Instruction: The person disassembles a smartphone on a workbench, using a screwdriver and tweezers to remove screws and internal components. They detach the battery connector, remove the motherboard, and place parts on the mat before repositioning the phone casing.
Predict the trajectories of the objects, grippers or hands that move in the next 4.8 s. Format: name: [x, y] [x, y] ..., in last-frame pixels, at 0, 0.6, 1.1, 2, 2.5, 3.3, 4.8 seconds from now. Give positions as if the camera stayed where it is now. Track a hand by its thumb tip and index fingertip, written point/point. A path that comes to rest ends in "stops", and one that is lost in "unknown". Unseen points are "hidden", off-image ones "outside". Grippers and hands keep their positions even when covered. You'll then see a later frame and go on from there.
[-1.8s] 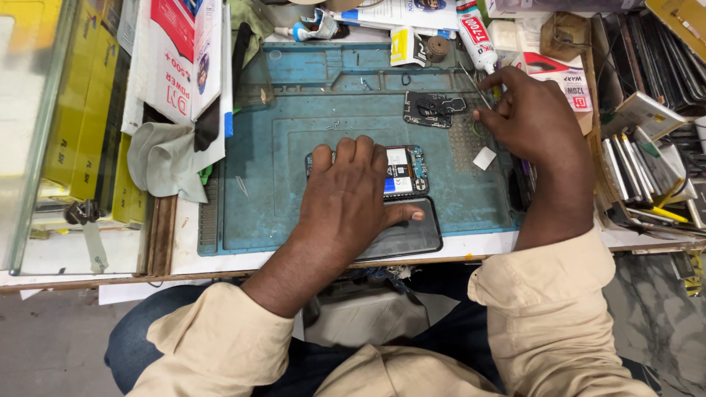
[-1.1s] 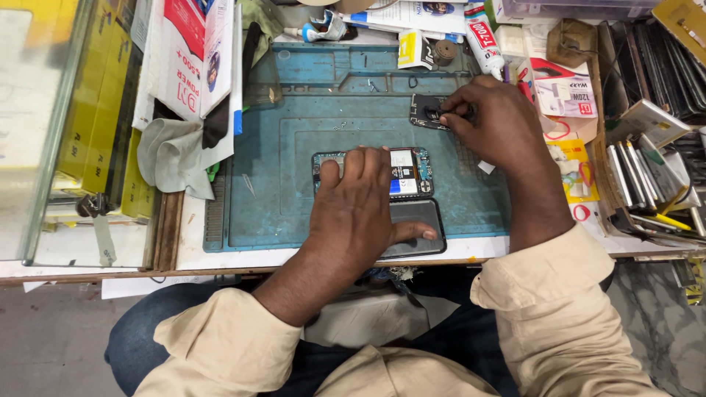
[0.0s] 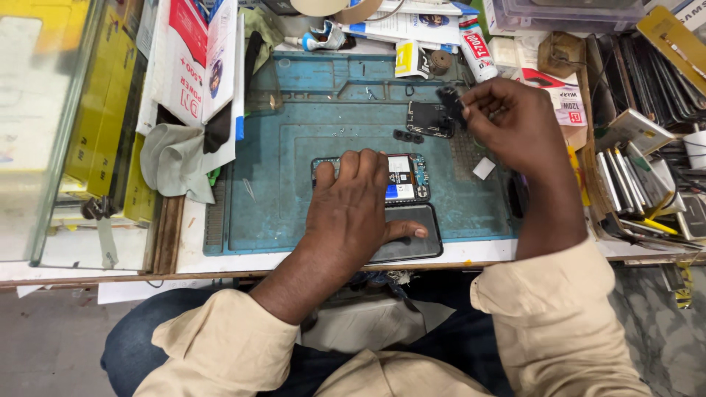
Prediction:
small black speaker cover: [452, 106] [448, 157] [445, 195] [423, 182] [421, 184] [416, 193] [415, 189]
opened smartphone body: [371, 179] [365, 182] [371, 187] [371, 188] [374, 192] [371, 199] [369, 201]
left hand: [421, 238]/[373, 165] [406, 234]/[372, 166] [411, 234]/[377, 169] [407, 237]/[375, 175] [420, 217]/[386, 181] [417, 219]/[382, 191] [413, 221]/[381, 194]
right hand: [461, 106]/[459, 88] [455, 198]/[427, 175] [458, 208]/[429, 179] [428, 193]/[423, 160] [428, 201]/[423, 168] [430, 212]/[417, 179] [530, 133]/[528, 117]

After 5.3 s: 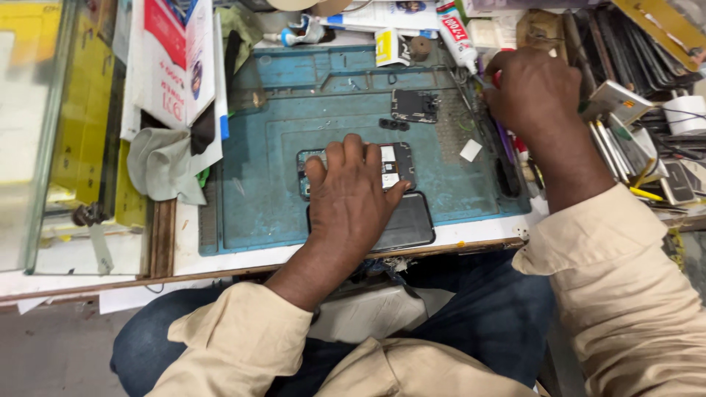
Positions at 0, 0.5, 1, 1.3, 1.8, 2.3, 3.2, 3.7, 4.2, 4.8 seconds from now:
grey precision screwdriver: [483, 83] [509, 44] [350, 58] [349, 64] [364, 61] [452, 127] [448, 135] [450, 137] [444, 140] [433, 138]
opened smartphone body: [356, 171] [350, 163] [347, 156] [345, 155] [345, 156] [350, 159] [351, 164] stops
left hand: [403, 189]/[368, 161] [398, 178]/[358, 152] [397, 170]/[353, 141] [396, 168]/[353, 142] [396, 170]/[352, 145] [401, 174]/[358, 146] [402, 179]/[357, 151] stops
right hand: [477, 86]/[488, 63] [498, 54]/[512, 34] [338, 63]/[338, 6] [336, 68]/[334, 12] [350, 63]/[361, 15] [445, 126]/[467, 84] [437, 136]/[457, 95] [439, 138]/[460, 97] [426, 151]/[450, 99] [415, 150]/[431, 94]

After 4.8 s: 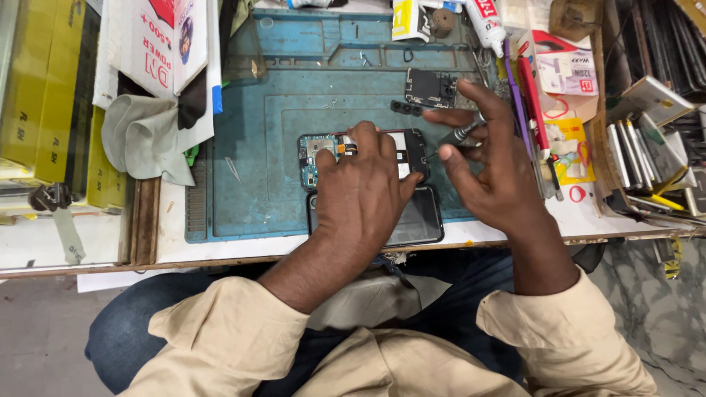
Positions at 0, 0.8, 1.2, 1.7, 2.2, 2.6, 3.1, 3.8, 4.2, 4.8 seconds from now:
grey precision screwdriver: [459, 135] [456, 130] [443, 131] [435, 141] [431, 148] [432, 145] [425, 147] [445, 158] [448, 167] [448, 167]
small black SIM tray: hidden hidden hidden hidden hidden hidden hidden hidden [418, 88] [422, 130]
opened smartphone body: [363, 159] [360, 157] [360, 157] [357, 158] [352, 161] [348, 163] [344, 164] stops
left hand: [417, 180]/[372, 144] [415, 176]/[371, 141] [412, 175]/[368, 138] [403, 178]/[362, 144] [396, 183]/[352, 149] [389, 187]/[344, 150] [383, 189]/[340, 155] [379, 189]/[333, 157] stops
right hand: [439, 147]/[466, 85] [428, 143]/[448, 82] [428, 144]/[441, 86] [418, 151]/[429, 89] [416, 164]/[419, 99] [416, 156]/[437, 95] [408, 159]/[427, 108] [430, 156]/[436, 124] [399, 93]/[409, 62] [411, 120]/[413, 107]

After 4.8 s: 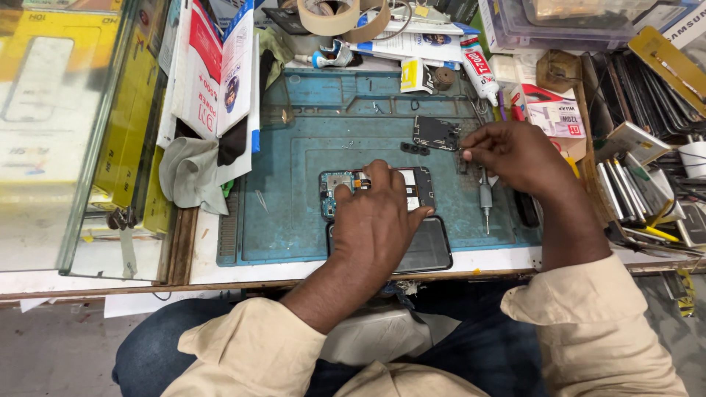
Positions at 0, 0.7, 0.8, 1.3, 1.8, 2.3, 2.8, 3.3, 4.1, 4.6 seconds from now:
black motherboard cover plate: [436, 133] [435, 131] [435, 130] [434, 124] [337, 168] [348, 156] [343, 133] [372, 160] [361, 164] [362, 179]
small black SIM tray: [462, 161] [462, 138] stops
left hand: [428, 213]/[384, 182] [384, 190]/[381, 150] [365, 178]/[369, 137] [320, 154]/[325, 126] [322, 169]/[326, 144] [328, 139]/[340, 124] [345, 142]/[320, 84] [371, 146]/[339, 56] [361, 190]/[354, 114] [345, 186]/[349, 134]
right hand: [454, 152]/[453, 142] [443, 151]/[442, 114] [445, 150]/[444, 113] [450, 144]/[447, 92] [368, 154]/[340, 126] [376, 124]/[364, 102] [378, 123]/[362, 73] [379, 143]/[358, 100] [377, 147]/[367, 119] [373, 164]/[365, 149]

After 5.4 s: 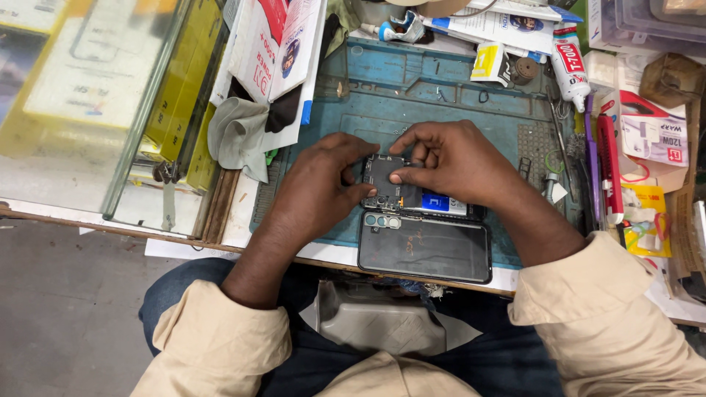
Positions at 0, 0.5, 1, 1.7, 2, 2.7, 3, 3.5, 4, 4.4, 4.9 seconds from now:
left hand: [372, 195]/[377, 151] [371, 211]/[375, 166] [372, 209]/[375, 174] [371, 202]/[375, 178] [373, 191]/[381, 175] [371, 187]/[383, 179] [370, 190]/[390, 173] [371, 188]/[395, 162] [381, 205]/[392, 161] [376, 186]/[388, 146] [376, 178]/[355, 184]
right hand: [396, 182]/[397, 156] [399, 212]/[400, 159] [401, 211]/[399, 160] [411, 183]/[402, 168] [419, 189]/[411, 182] [422, 175]/[411, 167] [427, 162]/[414, 152] [441, 171]/[430, 165] [401, 192]/[424, 165] [401, 190]/[423, 171] [404, 190]/[423, 176]

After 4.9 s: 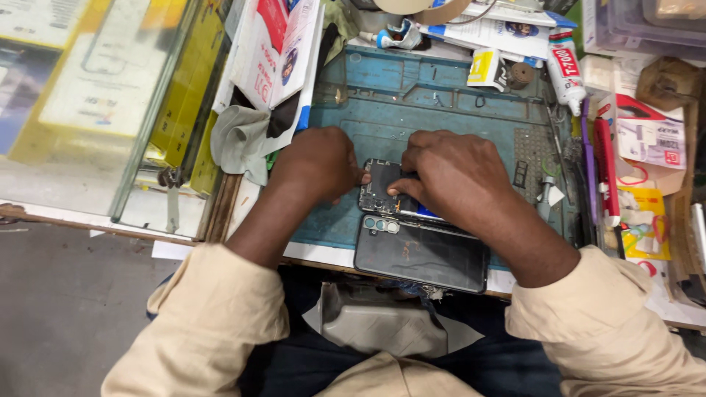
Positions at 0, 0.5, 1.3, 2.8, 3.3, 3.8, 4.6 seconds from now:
black motherboard cover plate: [382, 186] [384, 184] [382, 187] [393, 175] [400, 174] stops
opened smartphone body: [419, 196] [423, 195] [425, 193] [429, 181] [436, 179] stops
left hand: [367, 181]/[347, 187] [385, 163]/[358, 173] [390, 182]/[359, 176] [402, 174]/[358, 124] [410, 174]/[372, 143] [413, 174]/[373, 130] [412, 173]/[369, 116]
right hand: [393, 193]/[413, 179] [397, 192]/[418, 175] [405, 188]/[418, 172] [444, 156]/[427, 140] [444, 162]/[444, 151] [440, 167]/[431, 152] [415, 173]/[428, 157]

